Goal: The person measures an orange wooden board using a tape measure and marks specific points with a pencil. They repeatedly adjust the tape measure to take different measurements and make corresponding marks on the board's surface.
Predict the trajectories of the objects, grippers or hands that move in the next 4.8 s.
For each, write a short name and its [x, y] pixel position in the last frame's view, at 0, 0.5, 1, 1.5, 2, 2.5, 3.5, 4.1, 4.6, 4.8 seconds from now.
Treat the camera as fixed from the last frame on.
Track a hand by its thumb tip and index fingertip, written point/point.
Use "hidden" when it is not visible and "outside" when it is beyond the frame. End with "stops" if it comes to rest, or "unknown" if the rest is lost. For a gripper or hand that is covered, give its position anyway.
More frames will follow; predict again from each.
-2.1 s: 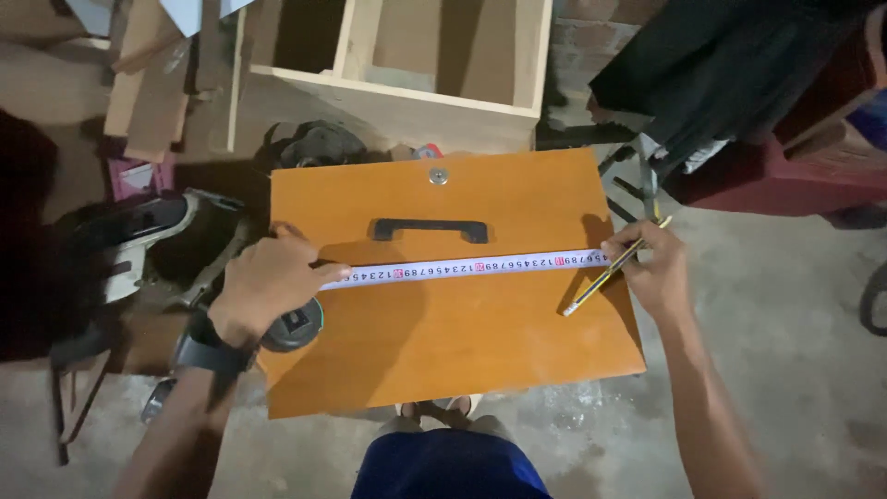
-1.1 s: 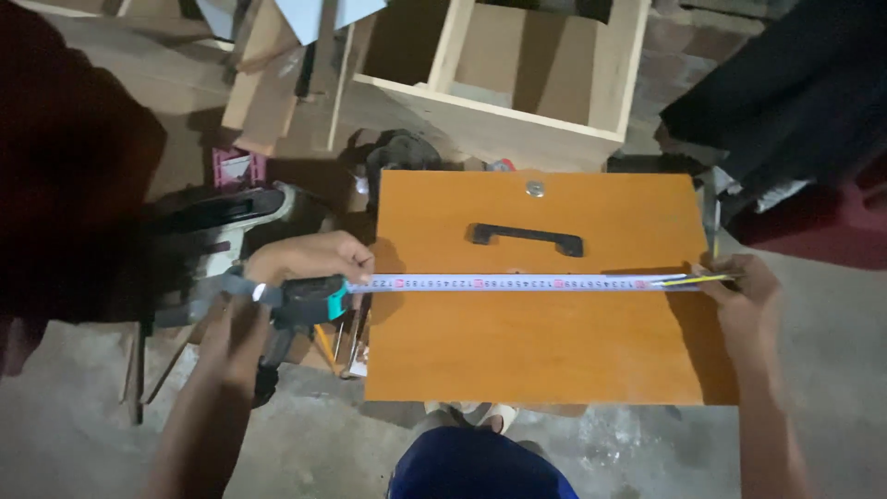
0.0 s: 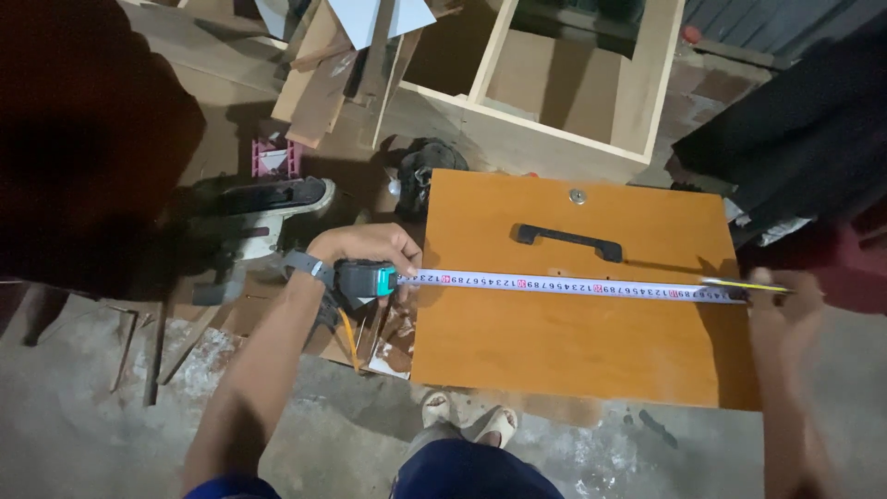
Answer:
yellow and black pencil: [748, 286] [842, 303] [843, 280] [750, 276] [769, 288] [734, 236] [684, 226] [693, 223] [694, 222] [707, 226]
right hand: [752, 275]/[758, 280] [800, 277]/[790, 285] [797, 235]/[775, 246] [740, 261]/[747, 260] [720, 239]/[689, 236] [673, 223]/[659, 219] [634, 244]/[629, 243] [642, 240]/[638, 241] [643, 236]/[643, 236] [653, 236]/[649, 235]

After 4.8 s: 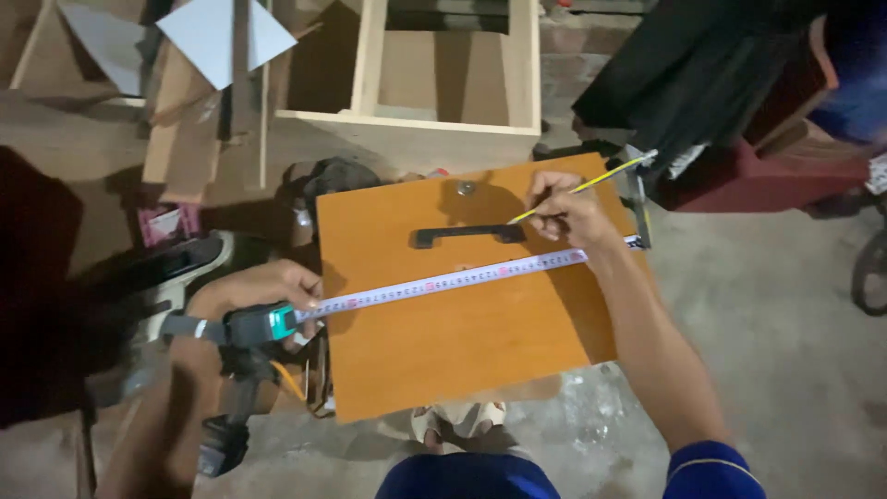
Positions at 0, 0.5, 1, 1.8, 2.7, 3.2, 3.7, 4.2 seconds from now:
yellow and black pencil: [582, 187] [544, 214] [576, 206] [565, 209] [554, 216] [553, 217] [546, 217] [541, 221]
right hand: [538, 209]/[536, 208] [506, 244]/[507, 250] [531, 229]/[535, 236] [516, 230]/[521, 235] [507, 242]/[510, 243] [508, 236]/[502, 233] [504, 240]/[502, 240] [504, 247]/[506, 251]

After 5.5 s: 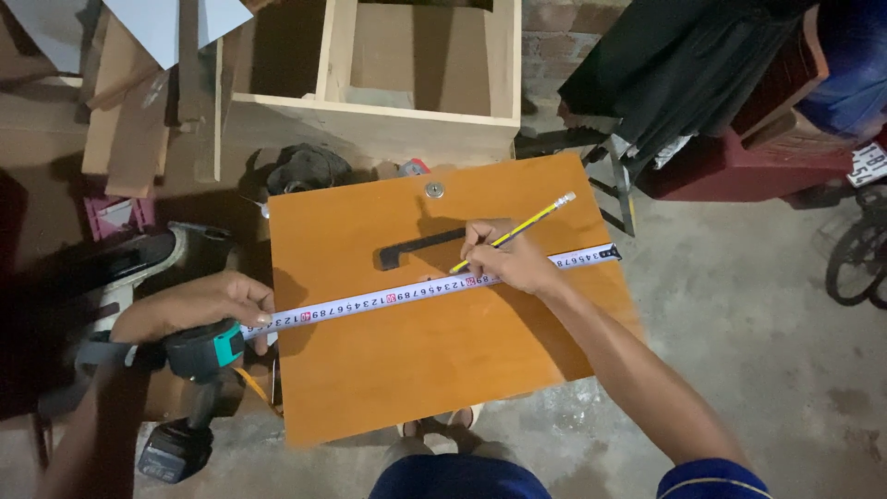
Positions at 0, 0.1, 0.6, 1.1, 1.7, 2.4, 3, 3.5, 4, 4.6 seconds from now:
black and teal tape measure: [205, 348] [205, 348] [213, 355] [373, 423] [562, 270] [637, 240] [647, 251] [634, 242] [634, 250] [645, 248]
yellow and black pencil: [513, 233] [514, 232] [513, 234] [796, 412] [562, 291] [633, 255] [635, 258] [634, 257] [633, 263] [552, 302]
left hand: [271, 322]/[270, 337] [271, 323]/[272, 336] [274, 324]/[268, 338] [431, 369]/[429, 373] [277, 215]/[288, 206] [288, 296]/[276, 283] [290, 299]/[287, 287] [401, 257]/[405, 242] [496, 246]/[503, 242] [501, 244]/[507, 245]
right hand: [472, 257]/[480, 267] [469, 254]/[476, 265] [475, 255]/[481, 268] [683, 312]/[676, 302] [523, 291]/[514, 245] [606, 253]/[600, 225] [607, 260]/[605, 229] [607, 260]/[606, 227] [602, 265]/[607, 230] [494, 293]/[474, 284]

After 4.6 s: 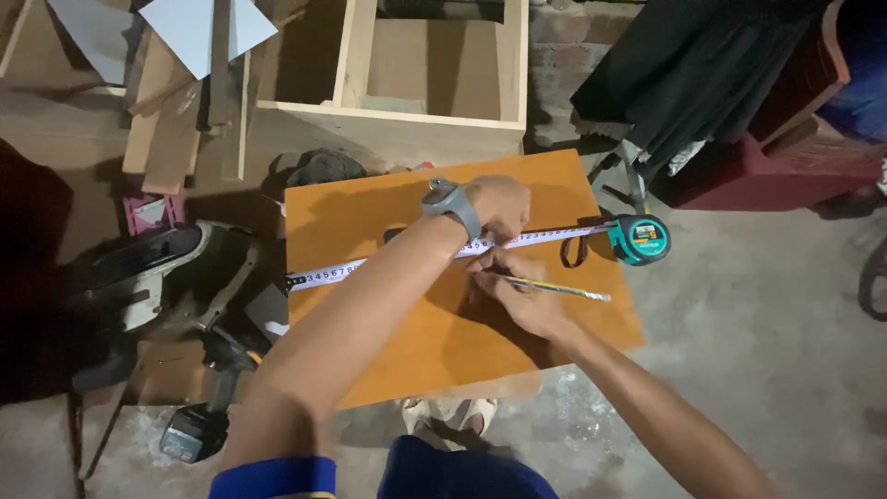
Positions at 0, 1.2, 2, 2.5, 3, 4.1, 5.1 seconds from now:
black and teal tape measure: [640, 240] [636, 239] [642, 242] [637, 242] [637, 261] [361, 319] [379, 323]
yellow and black pencil: [543, 286] [523, 278] [521, 276] [663, 273] [669, 275] [644, 264] [630, 256]
left hand: [501, 237]/[506, 237] [503, 241]/[509, 234] [506, 244]/[506, 234] [510, 236]/[516, 238] [559, 179]/[566, 190] [408, 285]/[399, 302] [417, 270]/[395, 280]
right hand: [488, 277]/[470, 269] [478, 262]/[471, 262] [480, 263]/[471, 262] [645, 241]/[643, 222] [601, 249]/[613, 228] [621, 237]/[621, 237] [593, 223]/[606, 237]

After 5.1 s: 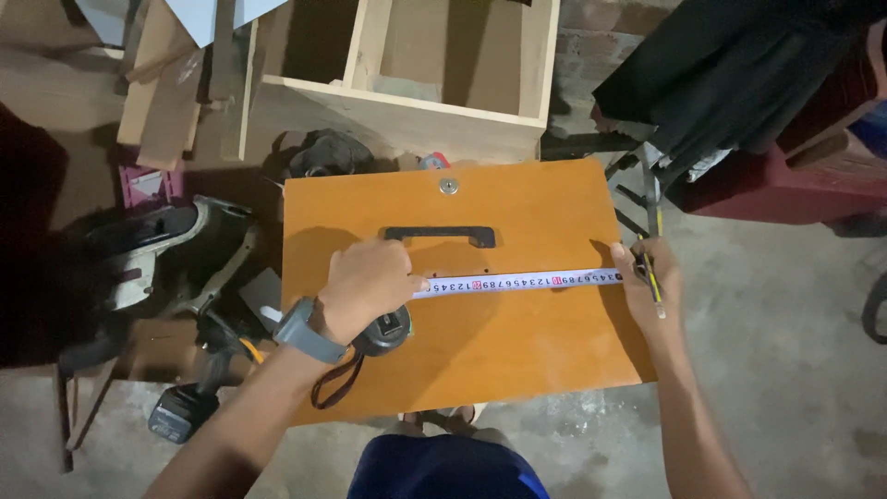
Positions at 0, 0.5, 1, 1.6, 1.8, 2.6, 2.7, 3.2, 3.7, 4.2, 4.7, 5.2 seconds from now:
yellow and black pencil: [651, 280] [652, 270] [650, 268] [540, 239] [539, 223] [528, 226] [529, 227] [530, 229] [533, 229] [529, 230] [528, 230] [543, 225]
right hand: [615, 241]/[627, 256] [620, 235]/[631, 246] [619, 232]/[627, 242] [499, 250]/[486, 258] [491, 243]/[476, 244] [484, 259]/[478, 260] [484, 260]/[478, 261] [484, 259]/[480, 261] [484, 257]/[482, 260] [482, 260]/[481, 262] [482, 260]/[480, 263] [491, 249]/[489, 251]

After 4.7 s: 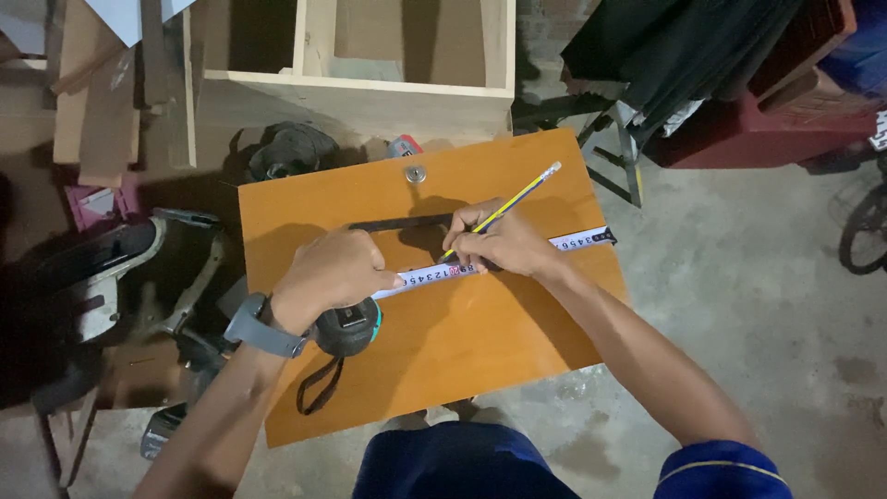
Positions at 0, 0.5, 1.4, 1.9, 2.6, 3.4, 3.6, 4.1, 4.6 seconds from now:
black and teal tape measure: [348, 326] [347, 325] [357, 349] [357, 340] [359, 343] [359, 346] stops
yellow and black pencil: [500, 211] [516, 204] [586, 278] [600, 267] [598, 262] [597, 265] [595, 261] [585, 267] [584, 267]
right hand: [456, 248]/[455, 251] [465, 235]/[462, 237] [554, 252]/[553, 252] [559, 245]/[566, 243] [563, 228]/[571, 231] [567, 227]/[572, 231] [565, 226]/[570, 231] [557, 234]/[561, 238] [555, 236]/[560, 241]

